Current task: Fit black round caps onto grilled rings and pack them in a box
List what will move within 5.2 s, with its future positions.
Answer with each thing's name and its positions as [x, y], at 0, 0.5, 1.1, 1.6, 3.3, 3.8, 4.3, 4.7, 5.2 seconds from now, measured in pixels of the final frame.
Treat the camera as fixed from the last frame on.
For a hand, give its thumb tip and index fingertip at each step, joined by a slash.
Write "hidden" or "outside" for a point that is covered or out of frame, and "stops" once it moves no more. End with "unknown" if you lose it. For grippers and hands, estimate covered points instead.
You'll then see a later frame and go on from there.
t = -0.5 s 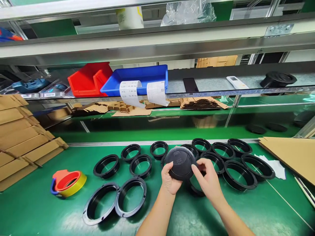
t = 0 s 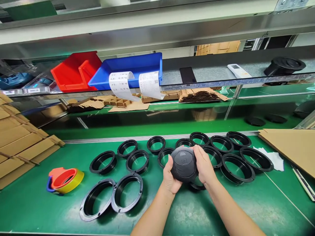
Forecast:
black round louvered vent cap: [183, 164] [185, 167] [184, 165] [184, 164] hidden hidden [186, 185] stops
black round louvered vent cap: [255, 121] [255, 121] [255, 121] [255, 121] [255, 121] [241, 118] [204, 121] [171, 159] [182, 169]
left hand: [170, 155]/[182, 149] [165, 152]/[185, 151] stops
right hand: [195, 147]/[188, 151] [200, 153]/[193, 149] [194, 158]/[184, 157] [191, 175]/[185, 159] [235, 119]/[234, 120] [241, 116]/[241, 117] [214, 120]/[211, 122] [180, 182]/[170, 173] [189, 163]/[179, 162]

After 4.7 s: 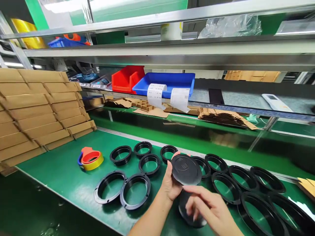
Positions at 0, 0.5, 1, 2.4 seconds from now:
black round louvered vent cap: [186, 170] [198, 185] [201, 183] [260, 212]
left hand: [169, 160]/[177, 152] [178, 163]/[198, 164] [177, 158]/[199, 163] [196, 168]/[203, 167]
right hand: [194, 196]/[184, 183] [206, 180]/[194, 176] [218, 185]/[203, 174] [245, 220]/[259, 197]

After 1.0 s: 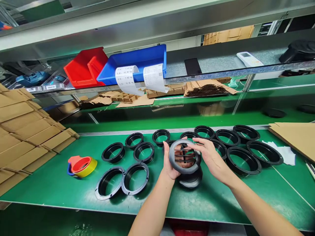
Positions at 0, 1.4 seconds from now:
black round louvered vent cap: [185, 157] [240, 161]
left hand: [165, 141]/[186, 139] [183, 144]/[190, 142]
right hand: [202, 153]/[189, 147] [230, 170]/[239, 150]

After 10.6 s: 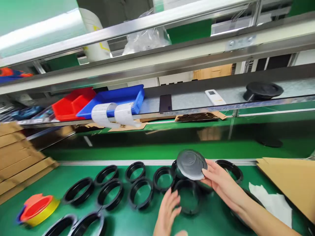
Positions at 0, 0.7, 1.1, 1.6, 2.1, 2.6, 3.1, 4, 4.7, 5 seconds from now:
black round louvered vent cap: [191, 165] [192, 213] [194, 224] [208, 228] outside outside outside outside outside outside
left hand: [174, 207]/[170, 184] [179, 204]/[190, 200] [176, 207]/[192, 203] [190, 206]/[206, 207] [207, 214]/[228, 221] [208, 218]/[223, 220] [206, 216]/[222, 221] [197, 207]/[227, 234] [198, 214]/outside [208, 223]/[219, 226]
right hand: [204, 169]/[201, 162] [206, 220]/[197, 201] [215, 215]/[199, 206] outside/[217, 207] outside/[226, 218] outside/[225, 229] outside/[224, 229] outside [234, 224]/outside outside

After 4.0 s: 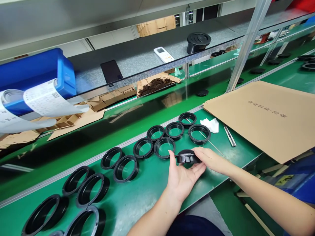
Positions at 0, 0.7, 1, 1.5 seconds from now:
black round louvered vent cap: [188, 157] [190, 161] [186, 160] [191, 151]
left hand: [171, 150]/[191, 153] [173, 154]/[199, 161] [179, 154]/[185, 151] [178, 150]/[188, 145]
right hand: [194, 150]/[191, 161] [192, 144]/[196, 164] [193, 173]/[184, 162] [191, 161]/[189, 135]

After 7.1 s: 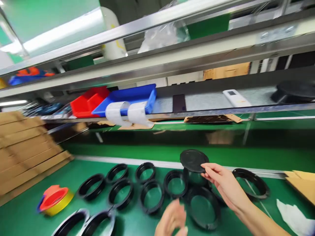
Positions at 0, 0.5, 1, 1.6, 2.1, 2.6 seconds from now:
black round louvered vent cap: [194, 161] [179, 219] [176, 222] [180, 228] [182, 225] [201, 200]
left hand: [180, 209]/[172, 183] [157, 196]/[180, 197] [154, 196]/[177, 191] [161, 198]/[181, 193] [163, 197]/[183, 195] [173, 204]/[182, 203]
right hand: [206, 169]/[201, 166] [190, 220]/[184, 205] [192, 209]/[183, 208] [204, 223]/[192, 218] outside/[182, 221] [194, 217]/[202, 184]

